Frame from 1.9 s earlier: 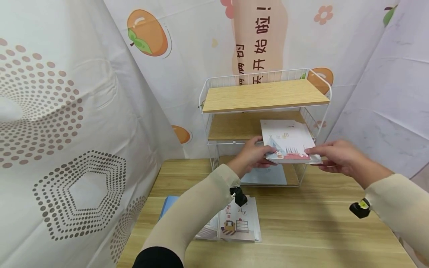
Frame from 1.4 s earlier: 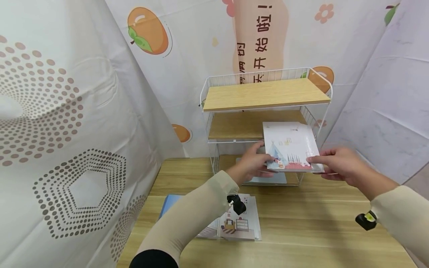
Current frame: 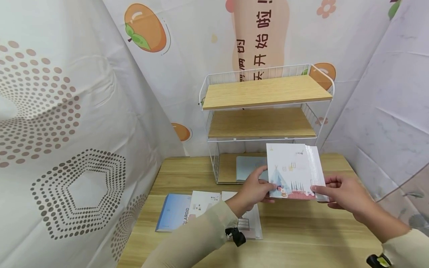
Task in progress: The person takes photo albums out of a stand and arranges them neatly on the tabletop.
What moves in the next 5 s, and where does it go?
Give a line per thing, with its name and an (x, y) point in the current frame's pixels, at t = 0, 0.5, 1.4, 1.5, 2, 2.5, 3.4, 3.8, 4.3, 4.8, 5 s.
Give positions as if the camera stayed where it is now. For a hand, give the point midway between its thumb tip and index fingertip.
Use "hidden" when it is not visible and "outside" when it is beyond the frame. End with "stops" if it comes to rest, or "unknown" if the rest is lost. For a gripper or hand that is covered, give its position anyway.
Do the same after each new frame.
white photo albums with tent illustration: (296, 172) (293, 182) (287, 203) (287, 205) (282, 210) (280, 213) stops
left hand: (274, 177) (274, 188) (268, 210) (268, 212) (264, 217) (262, 220) (261, 222) (262, 223) (261, 224) (260, 227) (259, 227)
right hand: (317, 189) (315, 199) (308, 219) (307, 221) (303, 227) (300, 230) stops

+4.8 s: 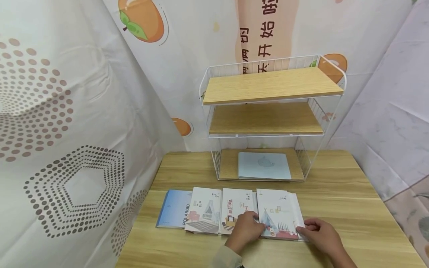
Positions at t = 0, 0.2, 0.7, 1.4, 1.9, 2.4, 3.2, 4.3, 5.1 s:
left hand: (262, 226) (261, 226) (253, 217) (247, 195) (239, 181) (236, 172) (241, 173) (240, 174) (237, 178)
right hand: (301, 228) (302, 228) (304, 221) (298, 199) (295, 187) (292, 177) stops

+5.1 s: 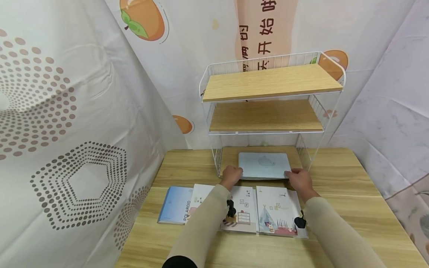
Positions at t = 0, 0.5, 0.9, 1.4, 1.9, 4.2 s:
light blue whale photo albums: (265, 165) (265, 168) (267, 166) (271, 169) (278, 176) hidden
left hand: (237, 175) (243, 176) (244, 174) (247, 177) (252, 185) unknown
right hand: (290, 173) (289, 175) (290, 173) (295, 179) (301, 188) unknown

